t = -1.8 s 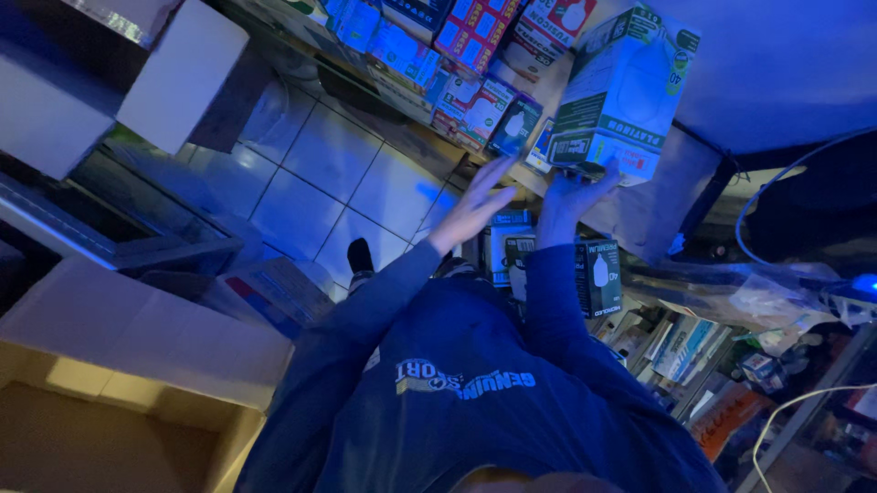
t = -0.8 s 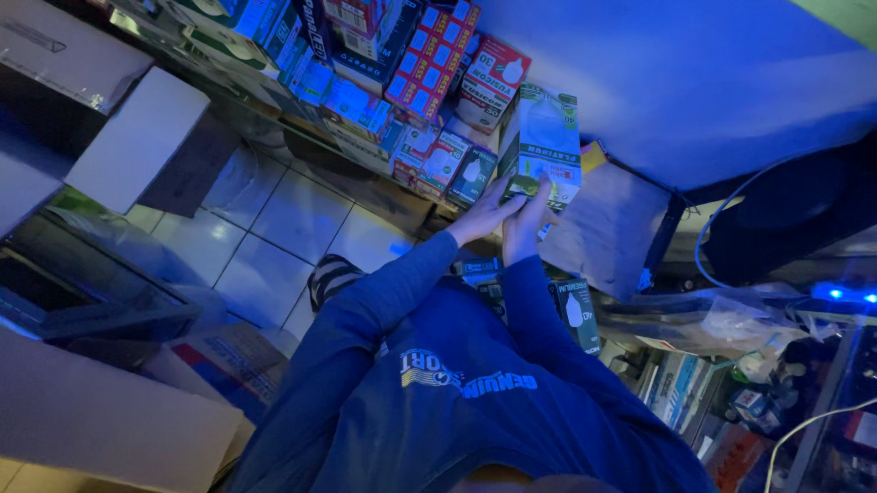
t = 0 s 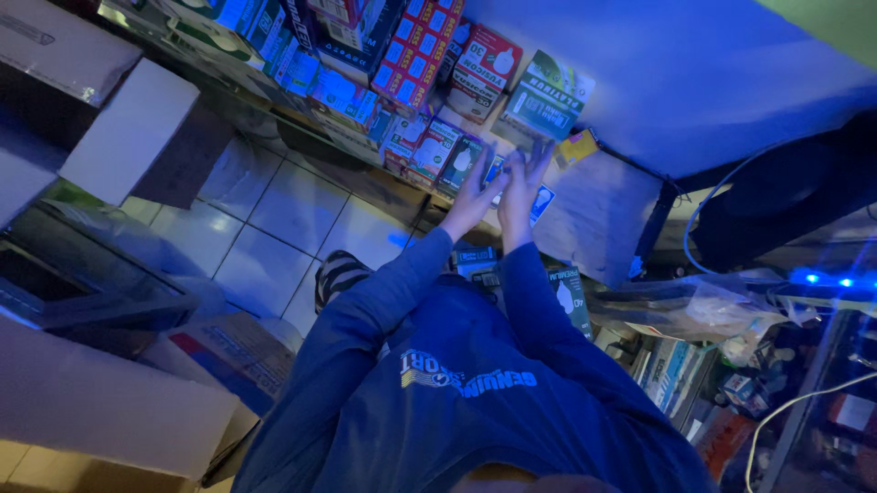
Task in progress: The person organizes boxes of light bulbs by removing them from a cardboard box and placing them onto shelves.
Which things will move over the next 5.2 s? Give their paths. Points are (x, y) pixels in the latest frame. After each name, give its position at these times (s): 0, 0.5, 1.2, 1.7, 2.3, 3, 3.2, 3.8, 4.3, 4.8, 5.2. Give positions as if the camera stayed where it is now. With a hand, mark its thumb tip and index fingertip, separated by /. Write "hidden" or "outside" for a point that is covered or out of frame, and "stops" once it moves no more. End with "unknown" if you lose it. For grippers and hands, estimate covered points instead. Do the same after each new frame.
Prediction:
red and white Yusicom 30W bulb box: hidden hidden (586, 439) (586, 439) (586, 439) (584, 442) (586, 445) (602, 480) (562, 448) (474, 374) (455, 336)
left hand: (504, 178)/(487, 144) (499, 192)/(491, 162) (466, 298)/(469, 281) (514, 364)/(519, 348) (567, 391)/(562, 362) (569, 392)/(567, 378) (572, 395)/(569, 382) (575, 423)/(580, 394) (524, 436)/(529, 365) (424, 366)/(422, 303) (408, 329)/(404, 269)
right hand: (516, 156)/(550, 138) (510, 174)/(524, 155) (468, 299)/(485, 282) (574, 454)/(594, 448) outside/(638, 489) outside/(618, 455) outside/(622, 457) outside outside/(623, 441) (554, 392)/(543, 349) (537, 346)/(519, 312)

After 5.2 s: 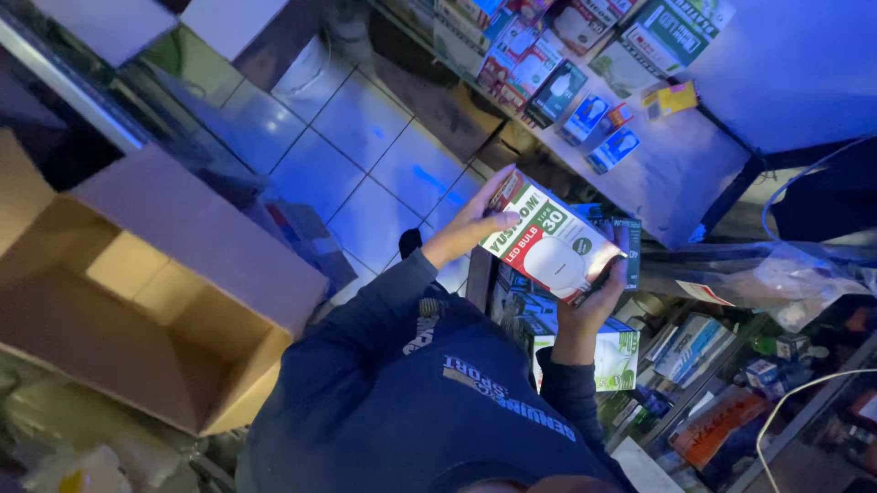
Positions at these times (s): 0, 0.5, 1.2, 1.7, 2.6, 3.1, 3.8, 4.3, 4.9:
red and white Yusicom 30W bulb box: (551, 238) (540, 190) (473, 122) (522, 82) (587, 73) (585, 75) (600, 75) (599, 47) (590, 40)
left hand: (515, 219)/(515, 167) (509, 173)/(510, 116) (448, 119)/(419, 72) (522, 110)/(476, 32) (540, 85)/(524, 71) (554, 84)/(535, 54) (565, 83)/(563, 54) (562, 52)/(563, 31) (568, 57)/(563, 27)
right hand: (626, 262)/(612, 231) (614, 219)/(607, 189) (520, 137)/(537, 111) (509, 151)/(573, 66) (533, 110)/(616, 111) (586, 125)/(594, 118) (604, 108)/(612, 102) (602, 70)/(611, 63) (588, 60)/(605, 58)

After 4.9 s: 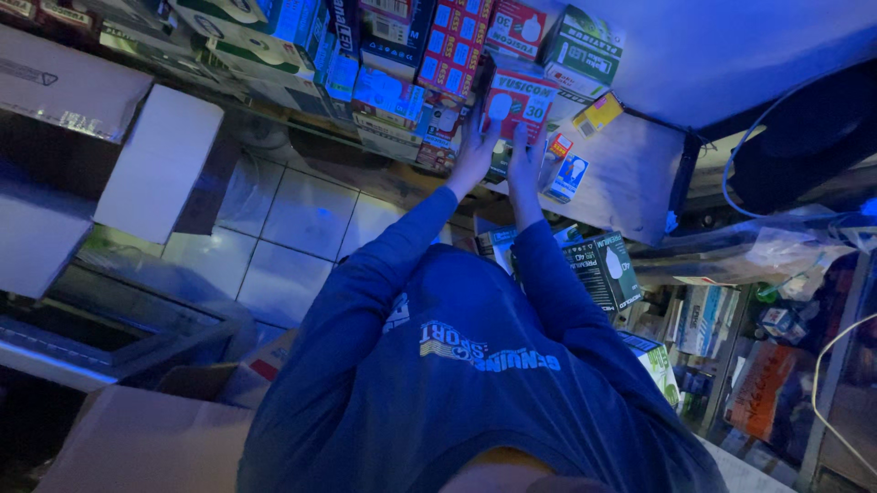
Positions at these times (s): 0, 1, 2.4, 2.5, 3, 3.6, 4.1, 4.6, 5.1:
red and white Yusicom 30W bulb box: (515, 104) (516, 79) (498, 100) stops
large green and white Platinum 50W bulb box: (650, 367) (650, 367) (650, 367) (650, 367) (650, 367) (650, 367) (650, 367) (661, 381) (650, 386)
left hand: (500, 123)/(483, 95) (498, 95)/(474, 74) (475, 161)/(438, 153) (475, 165)/(440, 156) (474, 178)/(450, 174) (488, 242)/(484, 238) (559, 295)/(555, 282) (602, 354)/(592, 329) (614, 382)/(607, 350)
right hand: (521, 121)/(533, 111) (523, 99)/(522, 93) (484, 182)/(515, 147) (485, 184)/(517, 149) (483, 185)/(508, 163) (530, 249)/(553, 234) (635, 336)/(657, 313) (671, 394)/(711, 393) (639, 416)/(652, 414)

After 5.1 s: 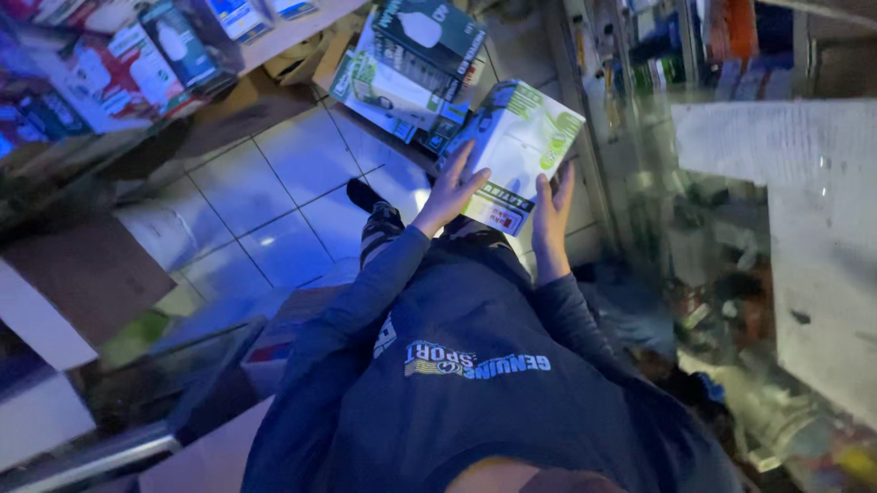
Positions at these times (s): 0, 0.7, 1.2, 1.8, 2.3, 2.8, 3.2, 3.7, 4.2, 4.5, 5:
large green and white Platinum 50W bulb box: (518, 153) (521, 159) (505, 151) (471, 141) (345, 110) (238, 88) (191, 53) (199, 3) outside outside outside
left hand: (486, 175)/(471, 141) (494, 182)/(476, 143) (481, 183)/(456, 140) (446, 185)/(416, 135) (334, 177)/(301, 135) (275, 191)/(249, 147) (226, 162)/(209, 127) (236, 126)/(227, 100) (316, 59)/(286, 44) (316, 16)/outside (281, 39)/(244, 4)
right hand: (543, 179)/(566, 161) (521, 190)/(542, 170) (507, 191)/(535, 160) (481, 204)/(514, 149) (403, 172)/(410, 100) (316, 139)/(310, 66) (305, 121)/(304, 82) (312, 79)/(314, 49) (370, 31)/(356, 14) outside (271, 39)/outside

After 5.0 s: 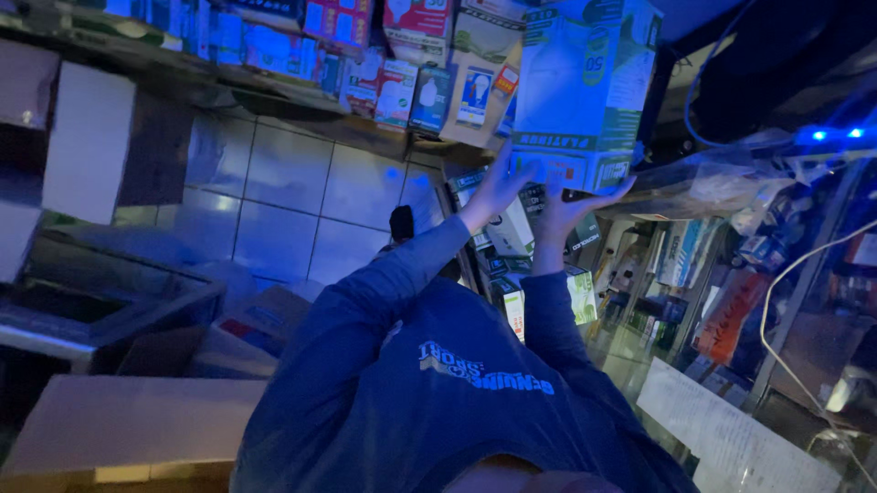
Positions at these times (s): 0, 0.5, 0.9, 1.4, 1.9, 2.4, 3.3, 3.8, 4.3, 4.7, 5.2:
large green and white Platinum 50W bulb box: (582, 93) (521, 23) outside outside outside outside outside stops
large green and white Platinum 50W bulb box: (569, 301) (569, 301) (569, 301) (569, 301) (569, 301) (569, 301) (569, 301) (569, 301) (569, 301) (538, 305) (537, 301)
left hand: (533, 168)/(521, 131) (475, 130)/(450, 87) (466, 76)/(434, 32) (464, 52)/(414, 12) (436, 36)/(390, 4) (422, 42)/(373, 13) (435, 172)/(410, 151) (476, 260)/(465, 242) (503, 289)/(501, 273) (519, 309)/(506, 297) (525, 310)/(515, 300)
right hand: (548, 173)/(631, 178) (477, 121)/(588, 97) (469, 58)/outside (526, 2)/outside outside outside (486, 186)/(483, 171) (517, 271)/(521, 254) (587, 295)/(597, 285) (595, 291)/(615, 282) (605, 289)/(577, 295)

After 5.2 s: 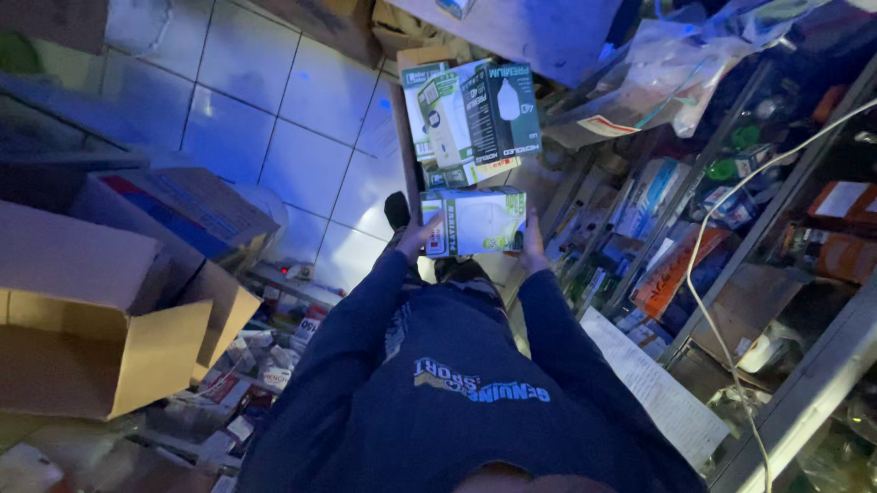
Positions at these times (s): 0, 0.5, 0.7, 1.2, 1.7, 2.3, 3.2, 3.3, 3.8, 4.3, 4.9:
large green and white Platinum 50W bulb box: (474, 222) (464, 224) (460, 225) (453, 199) (448, 190) (447, 181) (412, 108) (407, 96) (450, 12) outside outside
left hand: (440, 213)/(437, 205) (420, 189)/(450, 200) (412, 197)/(437, 204) (402, 184)/(390, 183) (395, 183)/(393, 179) (399, 186)/(380, 160) (346, 122)/(326, 69) (339, 113)/(320, 54) (378, 66)/(332, 22) (404, 9)/outside outside
right hand: (534, 203)/(507, 212) (522, 201)/(495, 199) (522, 207)/(493, 203) (518, 192)/(491, 185) (508, 175)/(485, 171) (513, 177)/(483, 179) (499, 131)/(474, 124) (493, 127)/(472, 118) (531, 85)/(513, 62) (517, 33)/(507, 5) outside

